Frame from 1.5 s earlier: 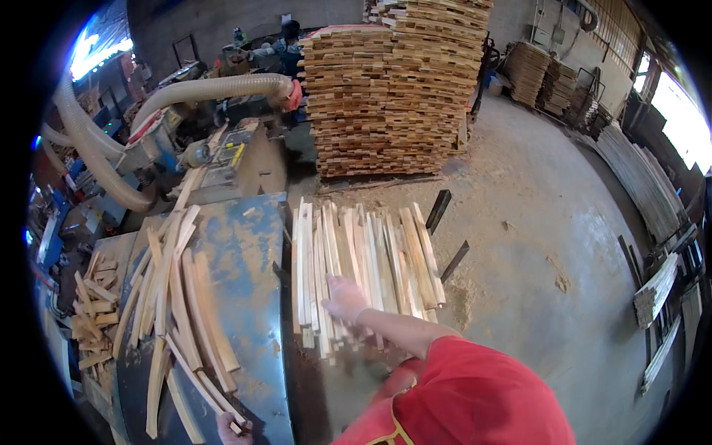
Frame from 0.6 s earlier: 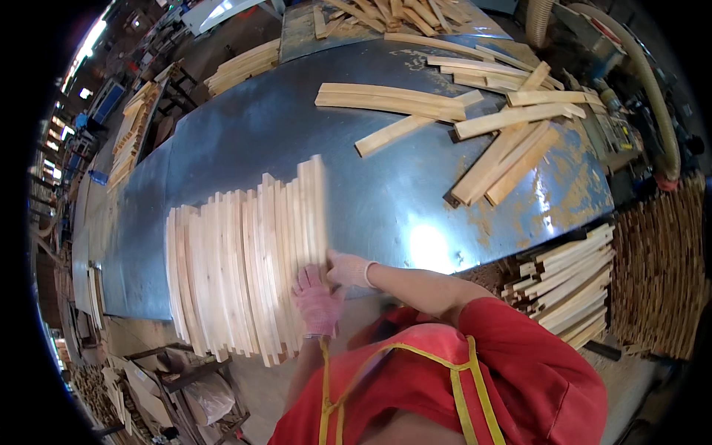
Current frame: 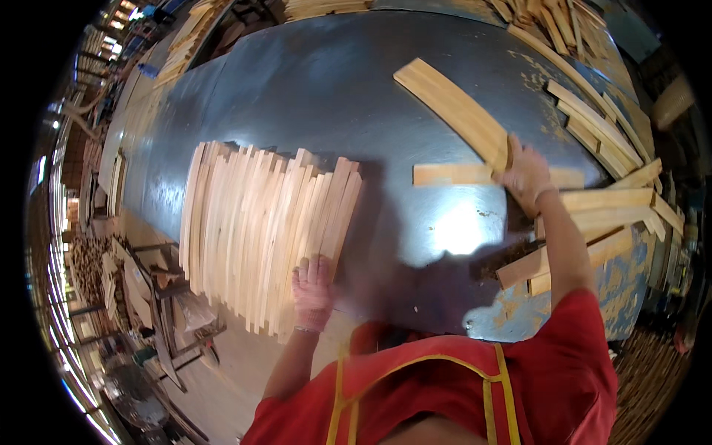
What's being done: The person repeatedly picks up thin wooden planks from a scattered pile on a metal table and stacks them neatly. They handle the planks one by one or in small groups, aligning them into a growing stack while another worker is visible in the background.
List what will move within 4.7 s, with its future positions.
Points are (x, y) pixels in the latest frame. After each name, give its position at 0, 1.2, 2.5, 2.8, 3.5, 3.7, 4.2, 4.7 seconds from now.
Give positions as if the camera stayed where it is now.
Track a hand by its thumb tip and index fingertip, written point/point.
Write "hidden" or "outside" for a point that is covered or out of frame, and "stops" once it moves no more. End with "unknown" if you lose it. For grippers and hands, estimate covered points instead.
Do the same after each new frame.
small bunch of wooden planks: (465, 120) (341, 225) (347, 234) (347, 234) (347, 234) hidden hidden hidden
thin wooden plank: (489, 176) (489, 176) (383, 268) (375, 246) (354, 272) (354, 272) hidden hidden
thin wooden plank: hidden (589, 241) (589, 241) (569, 244) (407, 264) (392, 267) hidden hidden
thin wooden plank: hidden hidden hidden (552, 270) (447, 263) (408, 256) hidden hidden
left hand: (333, 282)/(323, 255) (358, 287)/(348, 256) (387, 303)/(384, 271) (364, 264)/(340, 235) (410, 282)/(397, 252) (360, 321)/(363, 300) (401, 294)/(405, 264) (521, 275)/(534, 240)
right hand: (499, 179)/(515, 137) (450, 226)/(459, 205) (535, 233)/(547, 221) (589, 231)/(600, 241) (445, 256)/(466, 236) (389, 273)/(417, 239) (431, 264)/(440, 232) (574, 254)/(587, 257)

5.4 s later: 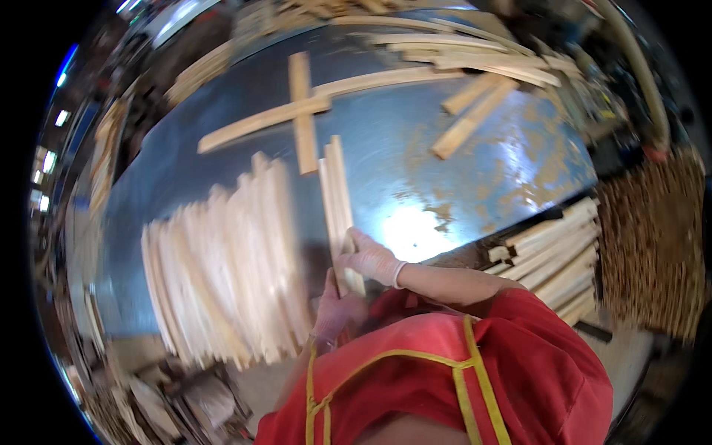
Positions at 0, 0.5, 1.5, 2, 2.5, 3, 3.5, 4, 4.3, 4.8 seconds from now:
small bunch of wooden planks: (338, 217) (306, 213) (303, 234) hidden hidden hidden hidden hidden hidden hidden
thin wooden plank: (265, 121) (265, 121) (303, 116) (299, 206) (310, 239) hidden hidden hidden hidden hidden
thin wooden plank: (303, 112) (303, 112) (303, 112) (303, 112) (331, 124) (580, 249) (555, 268) hidden hidden hidden
wooden plank with dark streak: hidden hidden hidden (361, 81) (361, 81) (361, 81) (361, 81) (361, 81) (361, 81) (338, 101)
thin wooden plank: hidden hidden hidden hidden (440, 98) (440, 98) (440, 98) (440, 98) (432, 94) (432, 118)
left hand: (358, 295)/(335, 274) (336, 244)/(307, 224) (325, 283)/(314, 263) (344, 271)/(328, 256) (329, 299)/(310, 279) (318, 288)/(297, 264) (328, 287)/(311, 271) (359, 258)/(340, 227) (372, 163)/(344, 142) (364, 167)/(361, 155)
right hand: (339, 262)/(345, 243) (340, 167)/(343, 156) (366, 137)/(368, 122) (366, 211)/(368, 186) (380, 160)/(376, 145) (544, 275)/(560, 270) (526, 281)/(538, 280) (482, 121)/(484, 100) (441, 98)/(428, 87) (460, 142)/(456, 116)

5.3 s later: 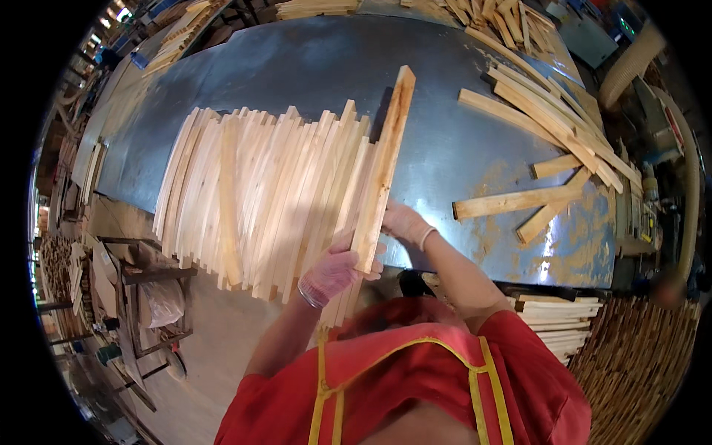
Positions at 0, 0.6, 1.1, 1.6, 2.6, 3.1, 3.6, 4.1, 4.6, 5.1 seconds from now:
wooden plank with dark streak: (384, 167) (373, 147) (376, 144) (495, 105) hidden hidden hidden hidden hidden hidden
thin wooden plank: (356, 217) (372, 209) hidden hidden hidden hidden hidden hidden hidden hidden
thin wooden plank: (516, 201) (485, 189) (380, 206) (382, 185) hidden hidden hidden hidden hidden hidden
pair of pale wooden planks: hidden hidden hidden hidden (508, 122) (405, 203) (428, 182) (432, 179) (419, 196) (406, 214)
wide bundle of aligned planks: hidden hidden hidden hidden (348, 212) (348, 212) (382, 214) (398, 199) (412, 62) (364, 215)
left hand: (356, 260)/(373, 234) (346, 219)/(352, 207) (353, 236)/(354, 217) (408, 266)/(400, 227) (389, 220)/(382, 187) (314, 286)/(295, 274) (346, 302)/(345, 304) (374, 194)/(342, 191) (342, 114)/(304, 84) (305, 238)/(308, 220)
right hand: (375, 215)/(375, 216) (504, 199)/(501, 179) (374, 224)/(380, 216) (468, 141)/(467, 151) (516, 135)/(518, 122) (408, 155)/(406, 168) (419, 169)/(432, 158) (417, 165)/(420, 161) (468, 83)/(475, 62) (416, 244)/(422, 217)

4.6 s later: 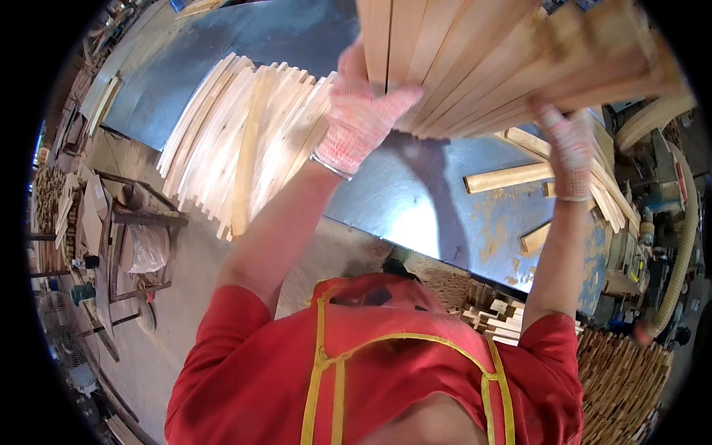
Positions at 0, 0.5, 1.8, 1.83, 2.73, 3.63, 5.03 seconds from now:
pair of pale wooden planks: (443, 186) (427, 200) hidden hidden hidden hidden hidden
wide bundle of aligned planks: (484, 61) (384, 192) (319, 153) (312, 149) (235, 110) hidden hidden
pair of pale wooden planks: hidden hidden hidden hidden (550, 156) (387, 133) hidden
left hand: (416, 84)/(382, 47) (321, 202)/(328, 184) (349, 223)/(352, 203) (338, 218)/(341, 195) (214, 141)/(217, 122) (364, 156)/(369, 159) (489, 98)/(491, 80)
right hand: (533, 94)/(538, 79) (428, 232)/(439, 207) (348, 171)/(360, 176) (334, 167)/(348, 172) (501, 151)/(517, 161) (362, 147)/(372, 141) (548, 193)/(547, 205)

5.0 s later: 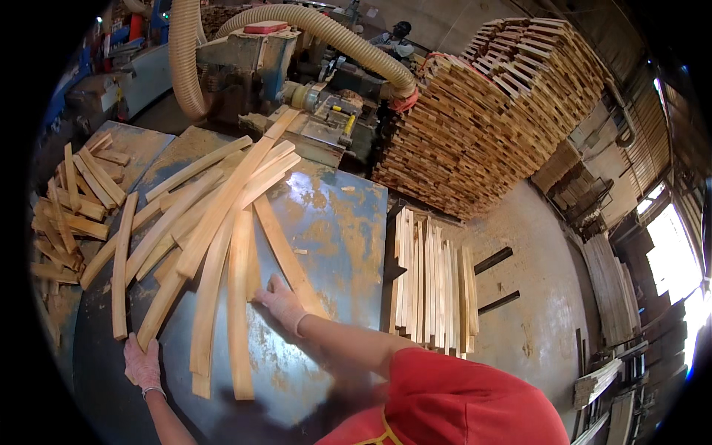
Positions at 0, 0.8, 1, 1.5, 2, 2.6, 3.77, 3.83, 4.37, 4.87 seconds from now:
small bunch of wooden planks: (211, 295) (226, 406) (238, 444) outside outside outside outside outside outside hidden
thin wooden plank: hidden hidden hidden (257, 440) (240, 425) outside outside outside outside outside
left hand: (153, 347)/(130, 335) outside outside outside outside outside unknown
right hand: (258, 294)/(270, 284) outside/(250, 426) outside outside outside/(255, 435) outside outside outside unknown

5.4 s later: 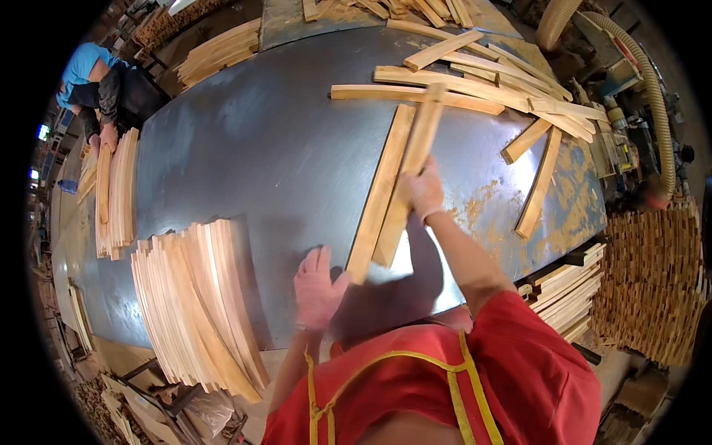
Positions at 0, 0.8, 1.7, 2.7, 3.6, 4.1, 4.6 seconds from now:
thin wooden plank: (380, 191) (322, 192) (280, 291) (242, 294) hidden hidden hidden
thin wooden plank: (409, 172) (366, 201) (293, 291) (250, 291) hidden hidden hidden
thin wooden plank: (451, 83) (403, 131) (314, 259) hidden hidden hidden hidden
thin wooden plank: hidden hidden (372, 144) (332, 224) (251, 292) hidden hidden
thin wooden plank: hidden hidden (440, 209) (404, 187) (267, 286) hidden hidden
thin wooden plank: hidden hidden (483, 186) (483, 186) (472, 195) (343, 236) (310, 236)
knotted wooden plank: hidden hidden hidden hidden hidden (520, 117) (442, 153)
left hand: (346, 275)/(322, 246) (348, 286)/(326, 255) (308, 328)/(282, 313) (343, 271)/(343, 261) (283, 336)/(266, 319) (374, 288)/(341, 260) (326, 302)/(304, 280)
right hand: (402, 173)/(414, 163) (430, 165)/(439, 144) (337, 321)/(344, 301) (403, 210)/(410, 183) (433, 202)/(453, 186) (460, 167)/(462, 146) (451, 174)/(442, 163)

